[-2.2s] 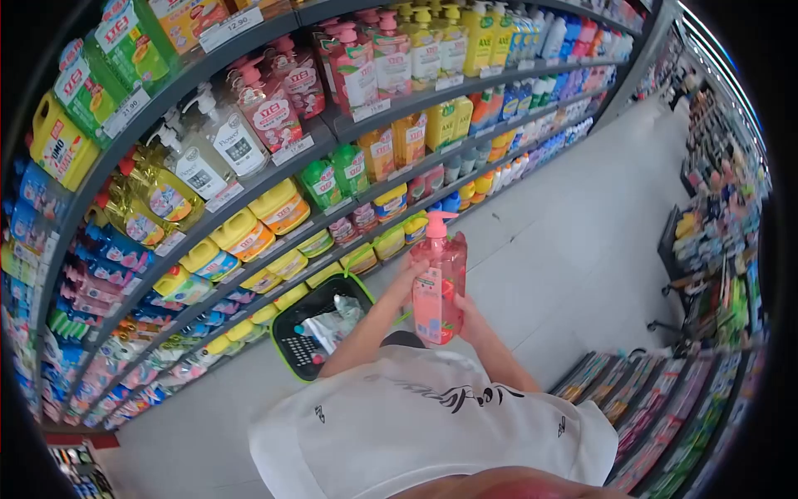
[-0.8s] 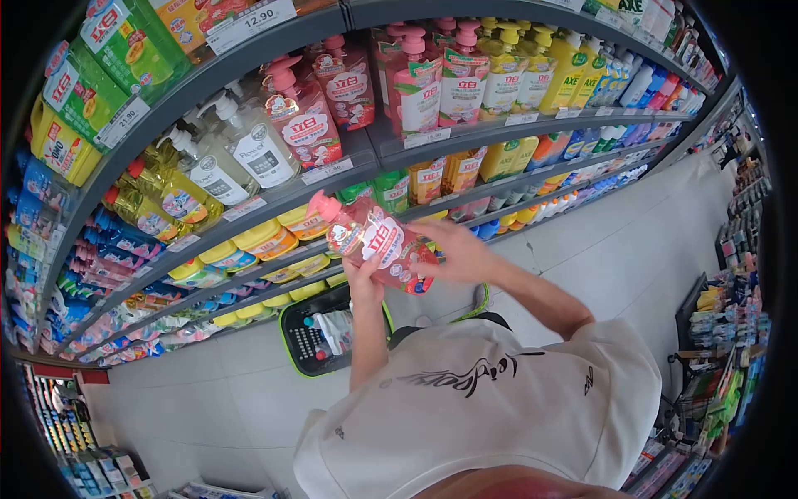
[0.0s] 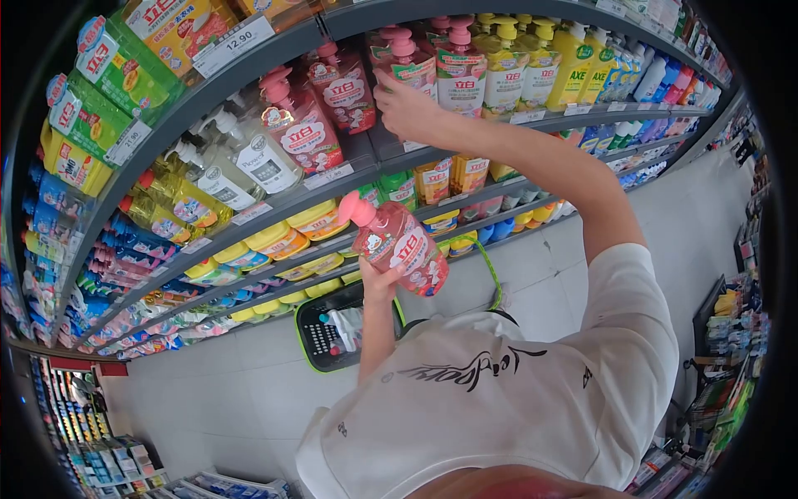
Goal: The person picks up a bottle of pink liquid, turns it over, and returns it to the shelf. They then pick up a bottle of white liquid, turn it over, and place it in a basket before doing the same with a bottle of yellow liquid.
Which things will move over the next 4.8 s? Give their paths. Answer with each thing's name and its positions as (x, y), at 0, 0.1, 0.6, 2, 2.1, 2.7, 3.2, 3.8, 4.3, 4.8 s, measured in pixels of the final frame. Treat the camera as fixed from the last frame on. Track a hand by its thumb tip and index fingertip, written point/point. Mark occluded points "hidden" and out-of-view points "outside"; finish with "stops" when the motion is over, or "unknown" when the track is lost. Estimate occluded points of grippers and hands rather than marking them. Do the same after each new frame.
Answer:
pink liquid pump bottle: (399, 247) (399, 248) (397, 250) (428, 255) (430, 261) (440, 268) (437, 269) (430, 271) (428, 269) (401, 183)
left hand: (401, 267)/(382, 229) (402, 268)/(383, 229) (401, 272)/(380, 229) (396, 244)/(384, 208) (405, 236)/(396, 212) (416, 241)/(410, 218) (413, 243)/(407, 217) (406, 245)/(400, 218) (406, 247)/(400, 218) (415, 239)/(376, 174)
right hand: (401, 122)/(400, 112) (399, 120)/(400, 111) (392, 132)/(379, 121) (421, 271)/(429, 221) (424, 277)/(432, 227) (433, 283)/(438, 233) (432, 283)/(436, 238) (426, 283)/(427, 240) (425, 284)/(427, 239) (399, 215)/(406, 147)

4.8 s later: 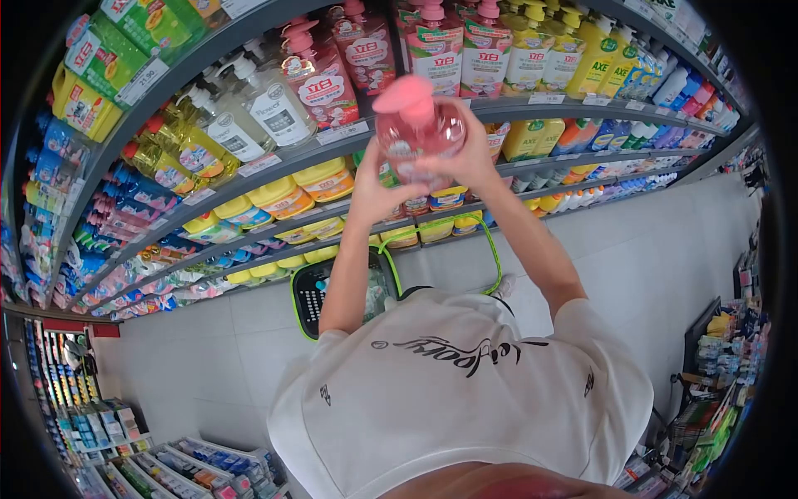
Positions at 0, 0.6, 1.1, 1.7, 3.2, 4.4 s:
pink liquid pump bottle: (419, 137) (383, 71) (386, 70) (383, 71) (373, 72) (377, 67)
left hand: (428, 195)/(394, 128) (391, 105)/(358, 61) (391, 108)/(353, 60) (388, 100)/(356, 76) (365, 99)/(354, 98) (374, 104)/(303, 93)
right hand: (416, 167)/(428, 102) (384, 97)/(399, 41) (383, 91)/(407, 32) (383, 87)/(394, 38) (368, 70)/(386, 29) (422, 76)/(447, 72)

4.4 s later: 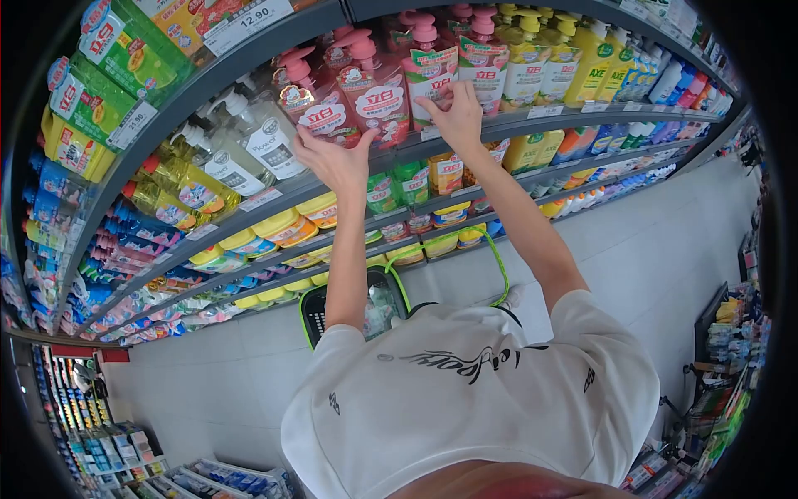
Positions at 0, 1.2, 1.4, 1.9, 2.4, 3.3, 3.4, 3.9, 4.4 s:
left hand: (373, 133)/(299, 128) (366, 133)/(297, 124) (366, 130)/(298, 122) (359, 146)/(309, 137) (405, 160)/(395, 142) (434, 161)/(429, 144) (434, 159)/(428, 145) (438, 156)/(432, 147) (450, 159)/(443, 145)
right hand: (419, 100)/(444, 94) (390, 120)/(410, 109) (390, 118)/(409, 106) (444, 118)/(445, 111) (455, 131)/(452, 119) (465, 136)/(458, 118) (466, 137)/(460, 120) (540, 128)/(548, 105) (547, 120)/(552, 104)

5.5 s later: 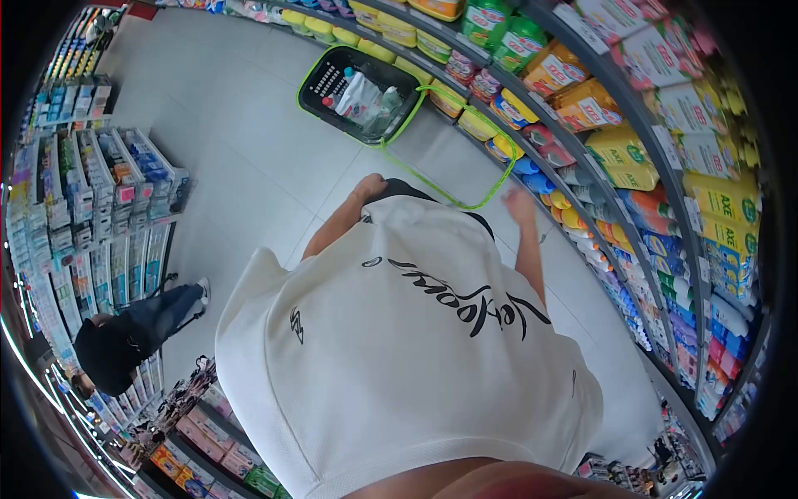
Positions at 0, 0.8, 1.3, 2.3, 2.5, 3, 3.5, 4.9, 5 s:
left hand: (387, 185)/(383, 186) (305, 171)/(307, 173) (322, 173)/(330, 170) (520, 267)/(517, 263) (542, 266)/(538, 261) (564, 249)/(561, 247) (657, 354)/(657, 352) (692, 386)/(695, 386) (693, 385)/(695, 384)
right hand: (501, 197)/(509, 196) (388, 174)/(394, 175) (412, 196)/(420, 205) (492, 365)/(487, 364) (467, 355)/(464, 353) (560, 350)/(554, 349) (636, 374)/(634, 370) (710, 383)/(715, 382) (710, 383)/(715, 381)

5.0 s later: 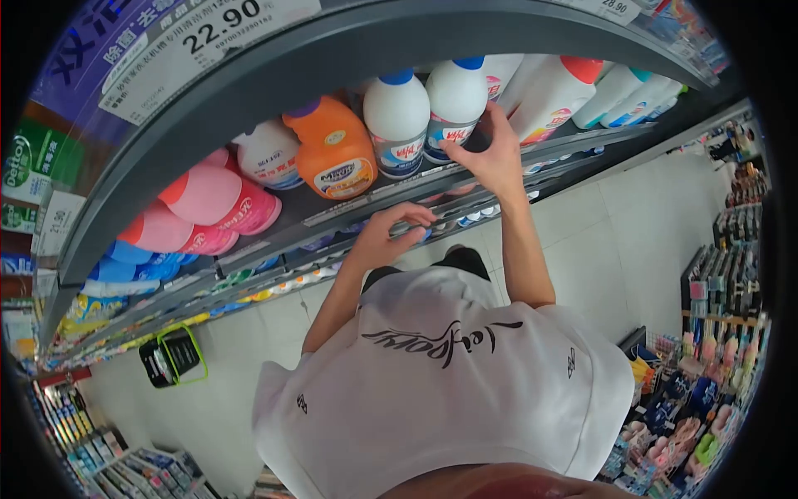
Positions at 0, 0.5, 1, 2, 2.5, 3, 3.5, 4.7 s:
white bleach bottle with blue cap: (455, 106) (478, 130) (553, 270) (315, 453) (297, 478) (241, 472) (180, 449) (146, 455)
left hand: (422, 233)/(430, 216) (434, 241)/(434, 220) (526, 343)/(463, 267) (319, 465)/(310, 419) (306, 483)/(292, 452) (253, 479)/(241, 448) (192, 458)/(185, 430) (154, 455)/(154, 440)
right hand: (445, 142)/(472, 101) (459, 159)/(486, 110) (527, 291)/(532, 238) (323, 416)/(309, 411) (290, 462)/(284, 458) (232, 458)/(238, 459) (175, 437)/(180, 440) (145, 450)/(149, 448)

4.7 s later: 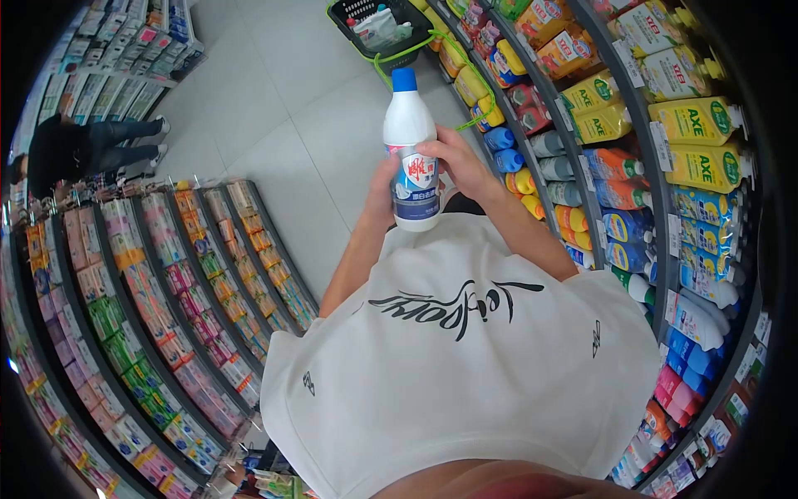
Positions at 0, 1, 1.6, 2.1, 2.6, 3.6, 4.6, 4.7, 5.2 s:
white bleach bottle with blue cap: (411, 153) (507, 64) (500, 64) (509, 82) (511, 81) stops
left hand: (387, 151)/(429, 152) (504, 62)/(502, 73) (498, 61)/(496, 73) (508, 80)/(506, 91) unknown
right hand: (420, 146)/(405, 137) (519, 54)/(506, 45) (512, 54)/(500, 45) (519, 70)/(508, 64) (517, 67)/(506, 65) (524, 63)/(512, 60) (535, 65)/(503, 59) stops

